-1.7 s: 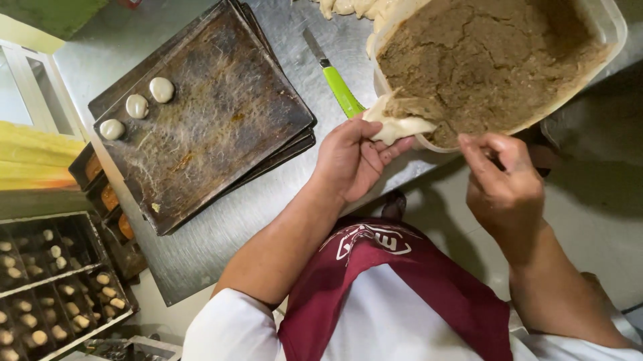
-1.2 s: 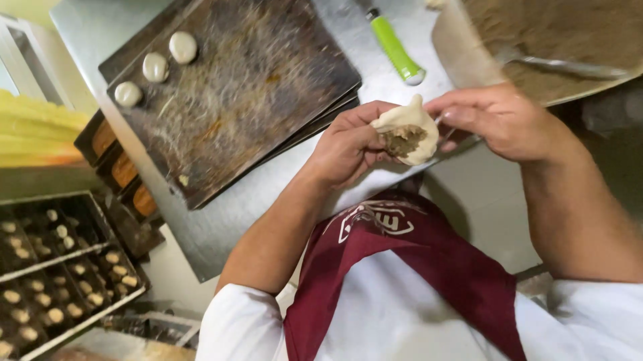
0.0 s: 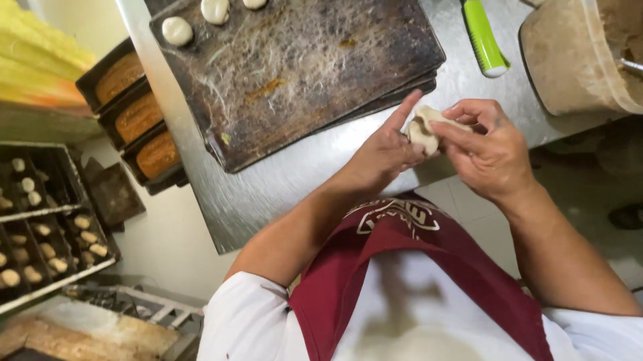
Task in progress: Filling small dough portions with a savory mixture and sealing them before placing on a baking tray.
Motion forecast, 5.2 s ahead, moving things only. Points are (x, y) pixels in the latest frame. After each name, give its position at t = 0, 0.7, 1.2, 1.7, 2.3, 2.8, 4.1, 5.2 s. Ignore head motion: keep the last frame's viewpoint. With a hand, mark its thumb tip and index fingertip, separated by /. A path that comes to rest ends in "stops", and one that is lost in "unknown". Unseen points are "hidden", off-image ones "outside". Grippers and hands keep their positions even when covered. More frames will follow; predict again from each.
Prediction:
small dough portion: (428, 130) (444, 143) (433, 148) (435, 149) (432, 147) (411, 105) outside outside
left hand: (424, 152)/(413, 95) (434, 145)/(434, 142) (431, 158)/(433, 150) (438, 148)/(430, 143) (413, 154)/(413, 145) (250, 133)/(250, 127) outside outside
right hand: (448, 136)/(433, 126) (463, 150)/(449, 128) (437, 151)/(427, 129) (458, 150)/(439, 129) (448, 136)/(438, 122) (410, 106)/(408, 77) outside unknown

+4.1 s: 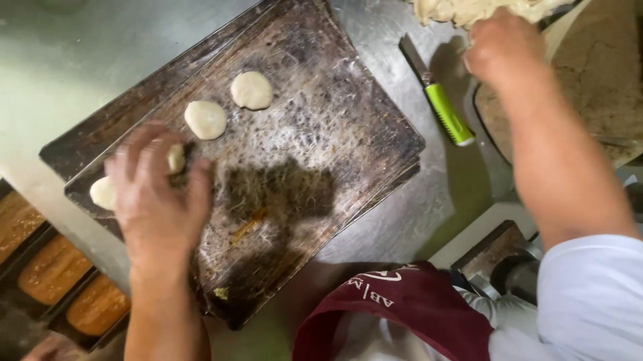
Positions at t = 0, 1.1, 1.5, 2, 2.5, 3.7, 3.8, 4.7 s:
metal spoon: (589, 137) (589, 137) (589, 137) (589, 137) (589, 137) (548, 137) (545, 137) outside
small dough portion: hidden hidden outside (461, 200) hidden (441, 208) (447, 211) (620, 165)
small dough portion: hidden hidden (459, 75) (372, 243) stops
small dough portion: hidden hidden (451, 114) (370, 267) stops
left hand: (206, 156)/(185, 137) (511, 43)/(478, 30) (473, 79)/(470, 61) (380, 272)/(364, 258) (441, 227)/(437, 194) (436, 210)/(432, 195) (440, 211)/(436, 193) (583, 175)/(590, 151)

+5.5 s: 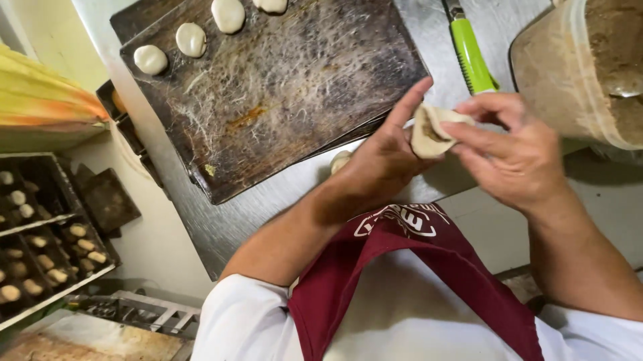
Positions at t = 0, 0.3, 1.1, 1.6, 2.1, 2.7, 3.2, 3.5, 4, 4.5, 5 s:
metal spoon: (626, 93) (626, 93) (626, 93) (626, 93) (626, 93) (626, 93) (626, 93) (626, 93) (605, 93) (611, 90) (596, 120)
small dough portion: (434, 131) (437, 146) (437, 143) (387, 79) hidden hidden hidden outside stops
small dough portion: (342, 160) (342, 160) (342, 160) (342, 160) (342, 160) (464, 147) (477, 144) (486, 142) (477, 150) (438, 140) (439, 120)
left hand: (436, 164)/(430, 84) (437, 152)/(437, 135) (424, 146)/(437, 114) (226, 176)/(221, 163) (257, 197)/(263, 183) (342, 209)/(353, 200) (454, 172)/(471, 144) (467, 157)/(481, 139) (468, 155)/(465, 142) (444, 138)/(445, 135) (443, 113)/(439, 114)
right hand: (454, 145)/(445, 130) (458, 146)/(452, 144) (457, 139)/(441, 115) (377, 82)/(383, 47) (357, 133)/(360, 125) (470, 148)/(479, 143) (475, 111)/(468, 105) (583, 141)/(567, 137) outside outside outside/(639, 159)

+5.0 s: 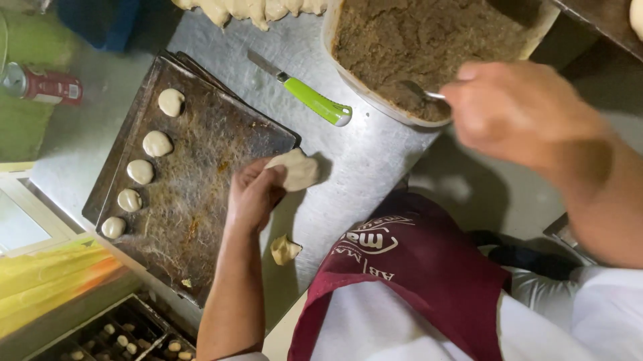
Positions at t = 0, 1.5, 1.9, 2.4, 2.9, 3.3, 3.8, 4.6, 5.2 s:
metal spoon: (426, 94) (440, 109) (446, 110) (454, 111) stops
small dough portion: (294, 169) (387, 109) (352, 179) (322, 212) (284, 214) (301, 227) (335, 195) stops
left hand: (281, 171)/(288, 167) (372, 126)/(381, 102) (340, 188)/(346, 168) (301, 231)/(311, 208) (289, 251)/(266, 204) (289, 250)/(285, 223) (330, 208)/(325, 201) (337, 200)/(333, 194) (334, 211)/(318, 195)
right hand: (461, 107)/(465, 116) (501, 134)/(483, 114) (373, 153)/(363, 125) (334, 203)/(326, 196) (290, 248)/(268, 241) (308, 229)/(302, 221) (340, 195)/(337, 195) (335, 200)/(317, 185) (341, 192)/(343, 193)

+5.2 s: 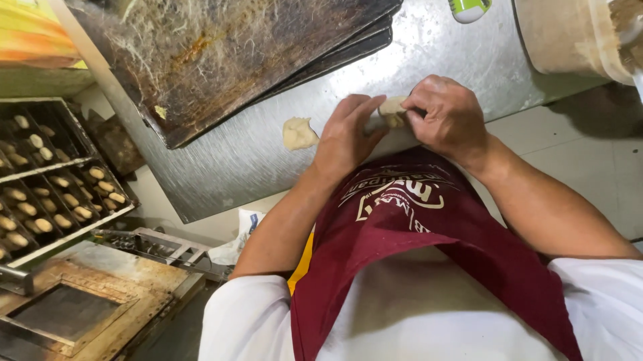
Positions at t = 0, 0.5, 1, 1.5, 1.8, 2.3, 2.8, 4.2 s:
small dough portion: (394, 109) (397, 104) (395, 103) (229, 65) (103, 19) (110, 28) stops
small dough portion: (298, 133) (298, 133) (298, 133) (298, 133) (298, 133) (333, 127) hidden (352, 111)
left hand: (385, 126)/(384, 97) (391, 112)/(393, 105) (325, 127)/(335, 111) (96, 161)/(86, 154) (87, 165)/(72, 158) (218, 150)/(222, 141) (334, 131)/(340, 110) (340, 119)/(338, 109)
right hand: (404, 109)/(406, 111) (404, 110)/(401, 107) (396, 106)/(399, 83) (214, 73)/(182, 39) (130, 56)/(88, 35) (333, 126)/(333, 121) (320, 75)/(312, 67) outside/(635, 45)

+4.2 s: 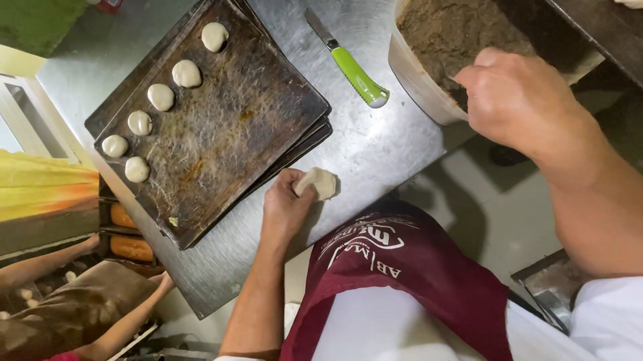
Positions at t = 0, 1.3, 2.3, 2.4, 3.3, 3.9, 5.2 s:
small dough portion: (318, 183) (400, 113) (307, 190) (278, 212) (337, 179) (338, 177) (140, 136)
left hand: (308, 192)/(305, 185) (379, 115)/(391, 100) (299, 209)/(298, 187) (282, 225)/(273, 198) (340, 183)/(340, 182) (307, 189)/(288, 175) (185, 201)/(180, 195)
right hand: (489, 94)/(481, 96) (489, 139)/(483, 120) (319, 166)/(321, 167) (292, 202)/(285, 198) (346, 181)/(332, 175) (341, 175)/(340, 162) outside

